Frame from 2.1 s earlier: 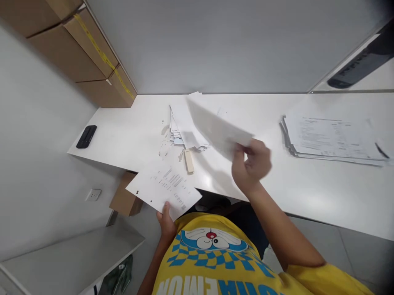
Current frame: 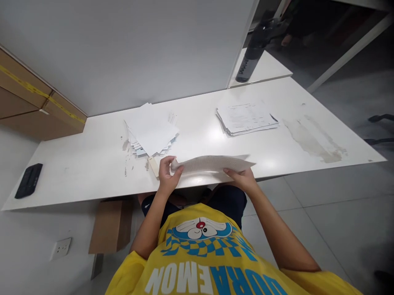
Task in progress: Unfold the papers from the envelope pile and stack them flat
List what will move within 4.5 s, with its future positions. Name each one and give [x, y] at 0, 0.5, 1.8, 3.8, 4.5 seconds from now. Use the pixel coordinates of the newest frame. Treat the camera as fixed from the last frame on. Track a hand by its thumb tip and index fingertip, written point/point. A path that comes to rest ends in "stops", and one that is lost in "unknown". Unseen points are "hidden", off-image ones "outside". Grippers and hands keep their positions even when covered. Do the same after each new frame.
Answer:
printed receipt sheets: [211, 165] [206, 162] [186, 180] [243, 120] [243, 120]
blank white sheets: hidden hidden hidden [160, 129] [191, 169]
left hand: [182, 167]/[173, 154] [182, 172]/[181, 172] [165, 184]/[161, 173] [158, 136]/[160, 133] [160, 168]/[166, 163]
right hand: [223, 169]/[224, 163] [225, 163]/[223, 158] [208, 173]/[207, 176] unknown

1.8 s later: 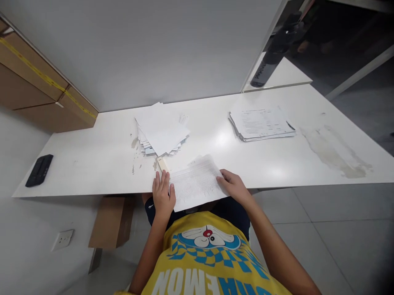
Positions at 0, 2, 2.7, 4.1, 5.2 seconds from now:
printed receipt sheets: [197, 184] [261, 126] [261, 126] [261, 126] hidden
blank white sheets: hidden [171, 129] [202, 173] [191, 194] [259, 131]
left hand: [173, 186]/[170, 173] [170, 136]/[171, 133] [170, 168]/[176, 164] [162, 191]/[166, 185] [162, 187]/[168, 177]

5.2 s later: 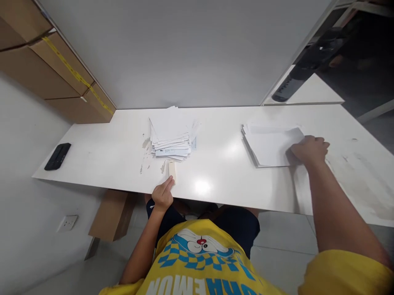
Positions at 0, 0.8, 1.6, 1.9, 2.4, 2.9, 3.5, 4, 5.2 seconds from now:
blank white sheets: hidden hidden [169, 126] [169, 127] [206, 159] [207, 170] [227, 185] [232, 175] [200, 197]
left hand: [167, 189]/[174, 180] [168, 191]/[175, 182] [167, 144]/[163, 132] [164, 146]/[169, 143] [185, 155]/[192, 148] [174, 149]/[179, 145] [204, 200]/[198, 174] [195, 175]/[197, 173] [166, 201]/[163, 197]
right hand: [298, 144]/[308, 139] [280, 165]/[277, 153] [253, 180]/[250, 169] [250, 178]/[246, 170] [226, 173]/[220, 176] [218, 176]/[220, 175] [247, 190]/[248, 183] [254, 181]/[257, 170] [221, 190]/[219, 187]

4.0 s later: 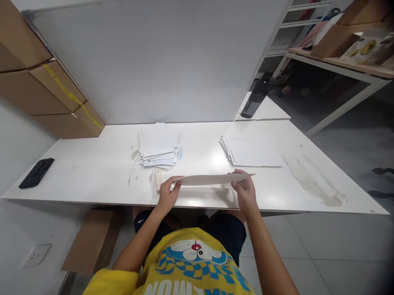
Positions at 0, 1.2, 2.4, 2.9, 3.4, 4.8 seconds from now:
blank white sheets: [212, 179] [187, 203] hidden [249, 152] [251, 149] [251, 149]
left hand: [180, 181]/[183, 180] [154, 211]/[152, 208] [155, 198]/[157, 185] [154, 200]/[158, 187] [152, 195]/[153, 181] [167, 160]/[169, 161]
right hand: [231, 183]/[233, 173] [206, 195]/[204, 193] unknown

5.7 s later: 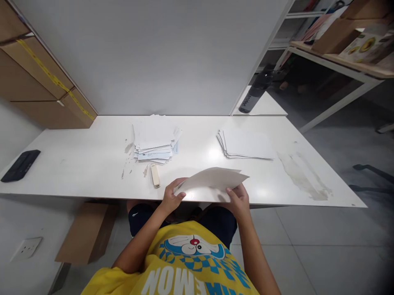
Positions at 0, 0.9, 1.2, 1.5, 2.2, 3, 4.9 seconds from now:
blank white sheets: [211, 182] [198, 195] [189, 195] [196, 181] [184, 200] [182, 199] hidden
left hand: [186, 191]/[188, 181] [176, 197]/[177, 195] [161, 194]/[162, 189] [172, 190]/[172, 184] [159, 205]/[157, 216] [154, 193]/[153, 200] [162, 188]/[155, 174]
right hand: [229, 187]/[230, 180] [220, 193]/[221, 192] [218, 197]/[217, 194] [216, 190]/[215, 188] [210, 202]/[207, 200] [207, 200]/[204, 196] unknown

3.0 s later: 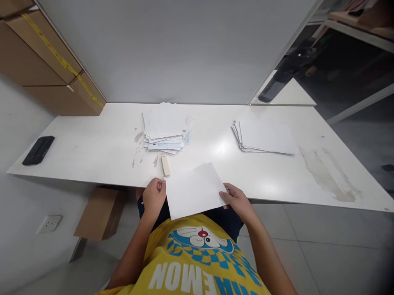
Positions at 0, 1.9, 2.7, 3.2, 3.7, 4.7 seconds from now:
blank white sheets: [195, 191] hidden [266, 136] stops
printed form sheets: hidden hidden [176, 139] [223, 176] [217, 175] [211, 175]
left hand: [163, 183]/[162, 190] [172, 179]/[165, 164] [169, 145]/[175, 141] [206, 184]/[217, 183] [193, 177]/[197, 175] [179, 177]/[177, 167]

